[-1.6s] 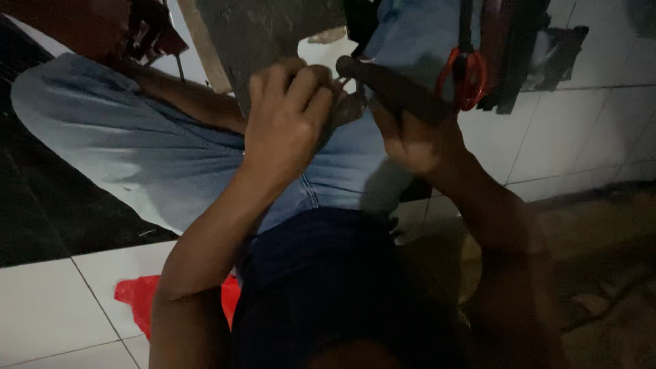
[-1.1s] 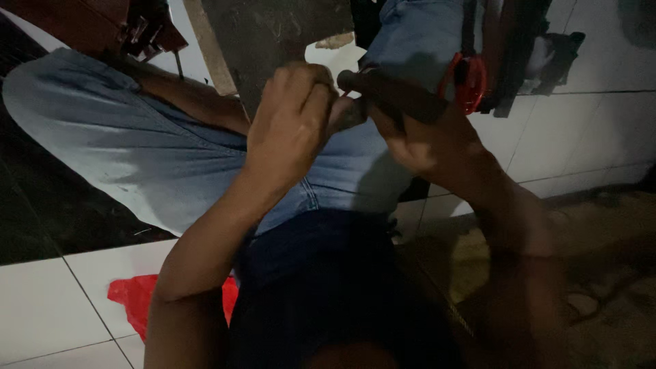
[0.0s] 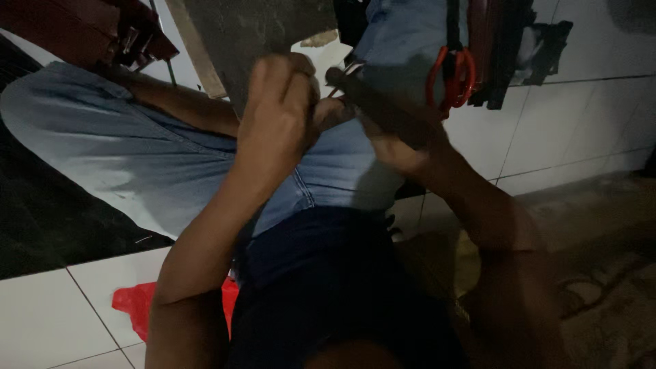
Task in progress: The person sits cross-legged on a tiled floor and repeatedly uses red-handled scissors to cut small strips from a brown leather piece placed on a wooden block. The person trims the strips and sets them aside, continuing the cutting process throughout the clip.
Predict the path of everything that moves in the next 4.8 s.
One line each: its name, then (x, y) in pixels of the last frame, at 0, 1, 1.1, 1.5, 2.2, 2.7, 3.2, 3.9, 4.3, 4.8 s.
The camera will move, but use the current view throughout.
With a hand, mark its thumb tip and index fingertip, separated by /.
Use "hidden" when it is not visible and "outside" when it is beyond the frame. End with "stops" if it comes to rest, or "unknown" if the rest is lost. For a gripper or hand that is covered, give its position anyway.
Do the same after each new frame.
dark metal hammer: (383, 109) (395, 184) (396, 191) (396, 191) (396, 191) (377, 174) (370, 118) (367, 95) (370, 110) (365, 106)
narrow brown leather strip with white backing: (338, 86) (356, 112) (339, 119) (334, 87) (331, 86) (335, 73) (328, 64) (326, 62) (332, 64) (326, 63)
left hand: (333, 107)/(310, 94) (353, 104)/(339, 85) (336, 100)/(316, 75) (302, 99)/(312, 77) (307, 112)/(317, 93) (310, 110)/(304, 96) (303, 103)/(298, 99) (303, 107)/(295, 95) (306, 109)/(298, 99) (306, 99)/(295, 93)
right hand: (370, 116)/(361, 90) (370, 164)/(376, 132) (360, 140)/(367, 117) (357, 95)/(360, 71) (335, 119)/(334, 108) (388, 180)/(385, 161) (354, 128)/(351, 102) (354, 102)/(338, 69) (363, 113)/(348, 110) (358, 116)/(352, 108)

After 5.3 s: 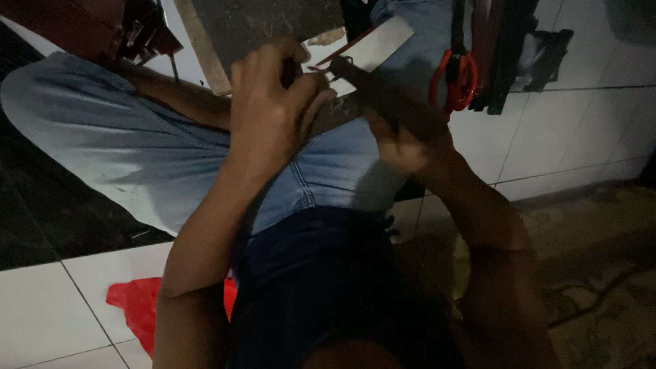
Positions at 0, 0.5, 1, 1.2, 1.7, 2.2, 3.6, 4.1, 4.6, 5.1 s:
dark metal hammer: (390, 98) (376, 114) (393, 176) stops
narrow brown leather strip with white backing: (359, 56) (351, 61) (351, 60) (342, 62) (340, 139) (331, 125) (319, 112) (332, 115) (333, 115) (331, 121)
left hand: (327, 96)/(316, 85) (330, 94)/(317, 83) (323, 90)/(319, 75) (321, 90)/(313, 77) (337, 106)/(328, 90) (323, 102)/(328, 79) (323, 103)/(316, 89) (338, 95)/(335, 66) (339, 89)/(335, 75) (338, 90)/(335, 75)
right hand: (367, 116)/(360, 99) (369, 120)/(364, 112) (399, 162)/(394, 140) (359, 46)/outside (345, 98)/(355, 87) (336, 97)/(340, 82) (318, 66)/(327, 59) (350, 76)/(354, 62) (350, 77)/(357, 81) (344, 80)/(357, 82)

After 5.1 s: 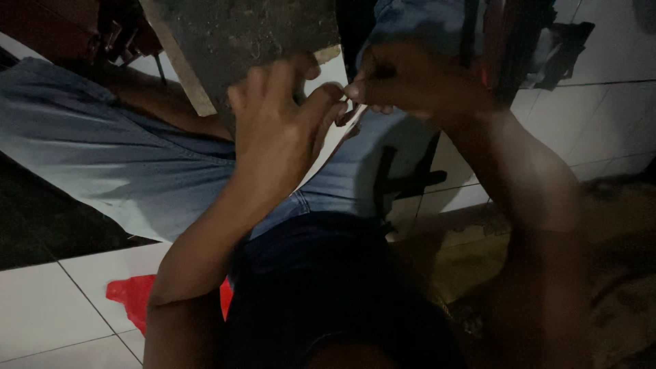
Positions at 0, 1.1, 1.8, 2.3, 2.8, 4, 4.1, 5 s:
narrow brown leather strip with white backing: (333, 137) (346, 124) (348, 124) (349, 122) (352, 118) (353, 99) (354, 99) (344, 87)
right hand: (350, 93)/(364, 93) (350, 96)/(367, 99) (356, 101)/(370, 96) (355, 101)/(373, 102) (355, 102)/(371, 96) (351, 65)/(354, 80) (351, 63)/(354, 76) (338, 33)/(337, 30)

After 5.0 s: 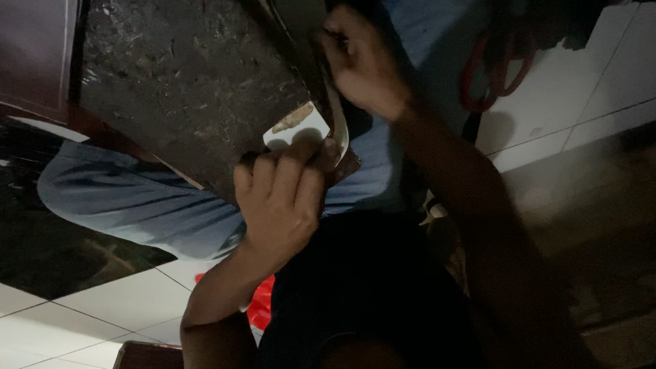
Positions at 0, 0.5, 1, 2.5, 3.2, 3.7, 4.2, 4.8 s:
red-handled scissors: (499, 49) (499, 49) (499, 49) (374, 213) (360, 200) (367, 193) (378, 196) (359, 211)
narrow brown leather strip with white backing: (337, 113) (335, 103) (358, 113) (333, 182) (349, 191) (333, 216) (331, 216) (326, 217)
left hand: (330, 159)/(318, 155) (335, 147)/(329, 143) (325, 177)/(324, 156) (275, 211)/(280, 183) (318, 222)/(315, 208) (282, 219)/(266, 197) (283, 208)/(268, 200) (312, 211)/(272, 205)
right hand: (326, 36)/(325, 32) (326, 22)/(320, 4) unknown

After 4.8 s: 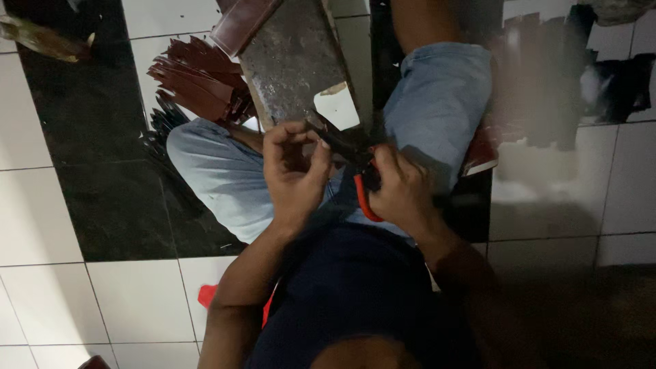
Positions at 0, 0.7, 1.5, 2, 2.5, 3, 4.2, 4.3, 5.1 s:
red-handled scissors: (357, 164) (361, 169) (442, 167) (437, 178) (440, 165) (410, 101) (384, 50) stops
narrow brown leather strip with white backing: (332, 152) (333, 151) (177, 170) (199, 133) (218, 102) (233, 76) hidden hidden hidden
left hand: (324, 145)/(301, 126) (325, 146)/(307, 128) (70, 130)/(102, 115) (101, 114)/(101, 100) (173, 161)/(169, 159) (228, 109)/(227, 106) (218, 84)/(212, 80) stops
right hand: (363, 171)/(374, 155) (364, 178)/(372, 168) (427, 179)/(443, 190) (425, 186)/(444, 186) (431, 171)/(449, 166) (399, 85)/(403, 90) (430, 157)/(456, 133) (425, 153)/(448, 131) (407, 145)/(460, 99)

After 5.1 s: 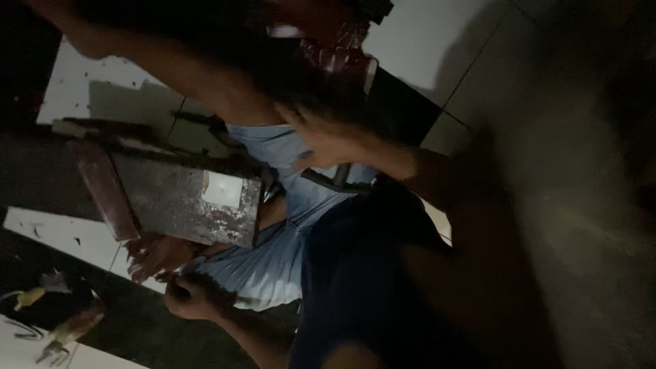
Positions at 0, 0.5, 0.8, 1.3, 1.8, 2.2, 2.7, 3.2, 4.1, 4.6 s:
wide brown leather piece with white backing: (107, 193) (107, 193) (107, 193) (107, 193) (93, 210) (91, 217) (193, 268) (206, 258) (213, 248) (221, 206)
left hand: (171, 277)/(171, 276) (169, 276)/(169, 277) (167, 279)/(166, 278) (156, 274)/(154, 271) (145, 217)/(94, 232) (132, 222)/(90, 234) (225, 267)/(187, 268) (218, 220)/(197, 215) (214, 223)/(204, 223) (218, 222)/(207, 220)
right hand: (290, 171)/(276, 105) (304, 173)/(283, 105) (304, 194)/(267, 153) (284, 168)/(259, 106) (294, 209)/(243, 167) (264, 231)/(215, 199) (230, 211)/(220, 206) (213, 198)/(202, 200) (201, 193)/(209, 191) (204, 163)/(213, 165)

